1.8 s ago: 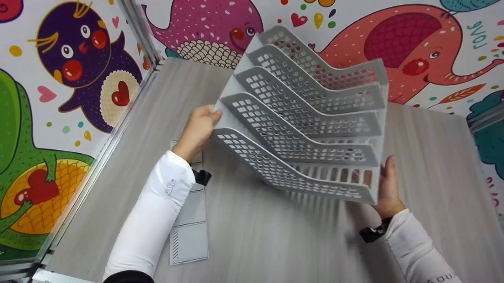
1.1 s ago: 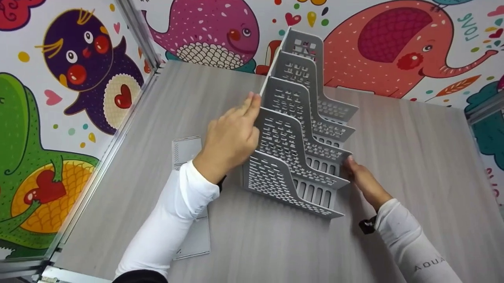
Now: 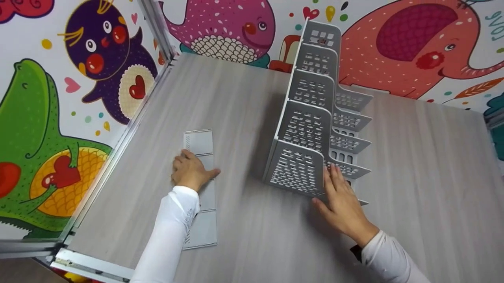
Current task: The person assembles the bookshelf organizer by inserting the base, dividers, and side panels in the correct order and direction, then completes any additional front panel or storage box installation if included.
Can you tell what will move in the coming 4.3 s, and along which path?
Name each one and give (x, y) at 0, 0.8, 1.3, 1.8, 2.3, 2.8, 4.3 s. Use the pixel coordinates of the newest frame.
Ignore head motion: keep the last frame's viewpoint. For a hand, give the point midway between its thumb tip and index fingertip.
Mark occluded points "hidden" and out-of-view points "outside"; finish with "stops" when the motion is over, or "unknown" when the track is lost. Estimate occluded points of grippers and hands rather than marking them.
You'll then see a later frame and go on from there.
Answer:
long flat gray front panel: (200, 189) (208, 147) (327, 158) (462, 155) (432, 157) (407, 146) (397, 145)
left hand: (201, 162) (189, 119) (291, 63) (416, 84) (373, 158) (357, 173) (357, 174)
right hand: (320, 187) (320, 185) (347, 173) (428, 144) (432, 139) (405, 129) (403, 131)

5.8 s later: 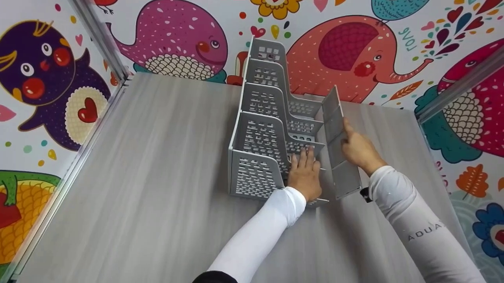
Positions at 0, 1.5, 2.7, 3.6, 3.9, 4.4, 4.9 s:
right hand: (345, 131) (337, 132) (337, 135) (337, 136) (337, 136) (336, 139) (330, 126)

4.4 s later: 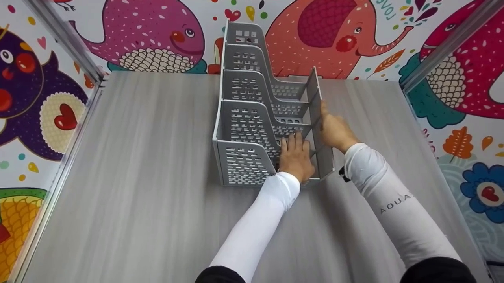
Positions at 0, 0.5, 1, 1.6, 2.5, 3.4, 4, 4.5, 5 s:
gray perforated file organizer: (258, 110) (258, 110) (258, 110) (258, 110) (258, 110) (258, 110) (259, 110) (266, 108) (281, 102)
long flat gray front panel: (319, 124) (318, 123) (319, 123) (315, 126) (313, 125) (310, 129) (311, 130) (319, 146) (309, 161)
left hand: (308, 154) (308, 155) (307, 156) (306, 156) (307, 156) (311, 160) (316, 167) (310, 180) (280, 178)
right hand: (323, 118) (317, 105) (313, 102) (311, 106) (308, 108) (307, 113) (305, 117) (313, 134) (300, 158)

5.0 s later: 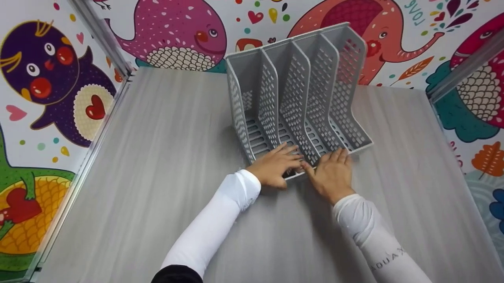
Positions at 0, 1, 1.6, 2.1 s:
gray perforated file organizer: (298, 104) (308, 110) (300, 82) hidden
long flat gray front panel: (322, 165) (299, 176) (292, 144) hidden
left hand: (291, 180) (265, 173) (262, 143) unknown
right hand: (314, 161) (322, 169) (315, 137) unknown

